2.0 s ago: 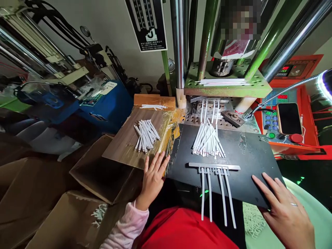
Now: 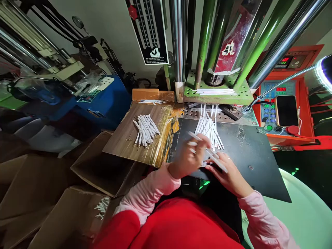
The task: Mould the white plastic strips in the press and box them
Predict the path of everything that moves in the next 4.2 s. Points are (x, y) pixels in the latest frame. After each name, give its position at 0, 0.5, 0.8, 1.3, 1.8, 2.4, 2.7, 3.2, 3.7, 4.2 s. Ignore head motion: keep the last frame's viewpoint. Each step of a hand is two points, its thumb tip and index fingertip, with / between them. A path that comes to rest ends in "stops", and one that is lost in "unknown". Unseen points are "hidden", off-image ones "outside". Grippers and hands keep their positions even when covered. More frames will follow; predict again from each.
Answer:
set of moulded white strips: (203, 147) (140, 119) (149, 123) hidden hidden hidden hidden hidden hidden hidden
plastic runner scrap: (214, 158) (246, 161) hidden hidden hidden hidden hidden hidden hidden hidden
white plastic strip: hidden hidden hidden hidden (218, 138) (244, 146) (244, 145) (245, 144) (222, 153) (217, 148)
left hand: (205, 140)/(210, 147) (145, 114)/(146, 121) (154, 120)/(150, 117) (197, 143)/(196, 144) (197, 148)/(198, 151) (197, 163)/(197, 166) (198, 161)/(198, 163) (194, 145)/(194, 146) (195, 157)/(195, 159) (194, 160)/(194, 163)
right hand: (208, 167)/(206, 165) (255, 167)/(247, 164) unknown

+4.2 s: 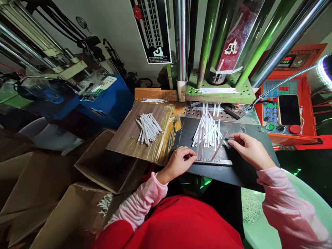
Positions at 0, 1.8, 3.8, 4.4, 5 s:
slotted metal bar: (209, 162) (209, 162) (209, 150) (204, 131) (211, 93)
slotted metal bar: hidden (213, 93) (215, 92) (213, 154) (212, 153)
set of moulded white strips: (211, 109) (211, 109) (210, 105) (217, 182) (213, 159)
white plastic strip: (202, 145) (202, 145) (196, 140) (189, 116) hidden
white plastic strip: (219, 147) (219, 147) (212, 143) (207, 118) hidden
white plastic strip: (199, 144) (202, 142) (190, 141) (181, 117) hidden
white plastic strip: hidden (262, 123) (221, 145) (218, 118) hidden
left hand: (196, 158)/(196, 160) (197, 158)/(196, 160) (192, 153)/(192, 152) (189, 135)/(190, 132) (198, 95)/(201, 93)
right hand: (228, 142)/(228, 140) (279, 144)/(277, 146) (228, 84)/(224, 91) (232, 149)/(234, 147) (225, 94)/(223, 96)

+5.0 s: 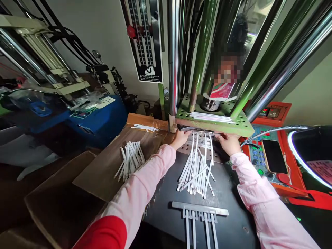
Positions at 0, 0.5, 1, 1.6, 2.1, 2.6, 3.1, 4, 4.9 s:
slotted metal bar: (200, 208) (200, 208) (200, 208) (200, 208) (200, 208) (200, 208) (200, 208) (195, 215) (192, 227)
set of moulded white strips: (201, 234) (201, 234) (201, 234) (201, 234) (201, 234) (201, 234) (201, 234) outside (184, 226)
plastic runner scrap: (200, 215) (200, 215) (200, 215) (200, 215) (200, 215) (200, 215) (200, 215) (197, 214) (210, 208)
set of moulded white strips: (202, 144) (201, 142) (199, 141) (200, 144) (200, 154) stops

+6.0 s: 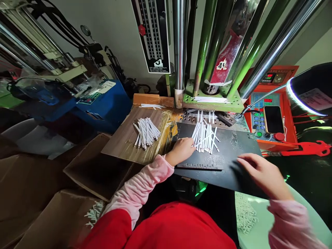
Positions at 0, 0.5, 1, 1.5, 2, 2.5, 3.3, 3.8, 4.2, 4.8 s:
slotted metal bar: (200, 167) (200, 167) (200, 167) (200, 167) (200, 167) (200, 167) (200, 167) (200, 167) (206, 162) (205, 154)
white plastic strip: hidden hidden (194, 137) (199, 146) (204, 145) (202, 148) (202, 149) (202, 149) (202, 149) (195, 143)
white plastic strip: hidden (213, 142) (234, 132) (218, 150) (215, 149) (213, 148) (213, 148) (213, 148) (211, 144) (212, 136)
white plastic strip: hidden hidden hidden hidden hidden hidden (184, 128) (190, 141) (196, 147) (192, 145)
white plastic strip: hidden hidden hidden hidden hidden hidden (236, 144) (221, 149) (218, 149) (218, 146)
left hand: (194, 148)/(193, 147) (190, 147)/(191, 149) (196, 155)/(194, 149) (197, 160)/(196, 159) (200, 161)/(200, 160) (195, 161)/(200, 156) (172, 139)/(175, 142) (192, 158)/(191, 160) (193, 160)/(194, 162) (190, 158)/(191, 156)
right hand: (238, 160)/(239, 162) (219, 152)/(220, 154) (227, 153)/(226, 156) (207, 162)/(205, 164) (208, 164)/(207, 165) (226, 154)/(222, 150) (223, 160)/(224, 164) (215, 165)/(215, 169) (229, 145)/(229, 142) unknown

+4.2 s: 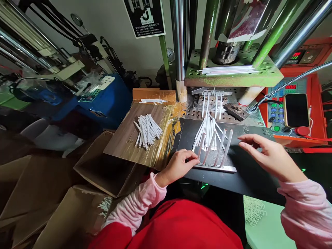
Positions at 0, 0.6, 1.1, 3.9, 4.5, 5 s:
slotted metal bar: (214, 93) (215, 92) (216, 92) (215, 163) stops
slotted metal bar: (213, 167) (212, 157) (212, 159) hidden (213, 92) (213, 92)
set of moulded white strips: (213, 106) (213, 106) (210, 111) (217, 191) stops
white plastic strip: (209, 149) (200, 142) (202, 143) hidden hidden hidden
white plastic strip: (220, 148) (221, 137) (220, 141) hidden hidden hidden
white plastic strip: (201, 147) (197, 144) (193, 141) hidden hidden hidden
left hand: (198, 161)/(199, 163) (195, 158)/(196, 156) (193, 158)/(194, 156) (200, 100)/(212, 95) (168, 171)/(177, 154) (162, 168)/(178, 153)

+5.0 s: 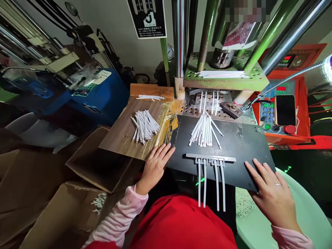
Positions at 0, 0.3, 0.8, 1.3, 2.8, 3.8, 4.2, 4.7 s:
slotted metal bar: (211, 157) (211, 157) (211, 157) (202, 161) (204, 167) stops
set of moulded white strips: (212, 185) (212, 185) (212, 185) (203, 159) hidden hidden hidden hidden
white plastic strip: hidden hidden hidden hidden (194, 136) (202, 150) (205, 146) (202, 147)
white plastic strip: hidden hidden hidden hidden hidden (249, 129) (218, 145) (215, 146)
left hand: (158, 163)/(175, 149) (159, 163)/(175, 149) (178, 167)/(182, 149) (195, 171)/(198, 160) (188, 143)/(183, 140) (196, 162)/(196, 165) (197, 160)/(197, 163) (195, 159)/(197, 159)

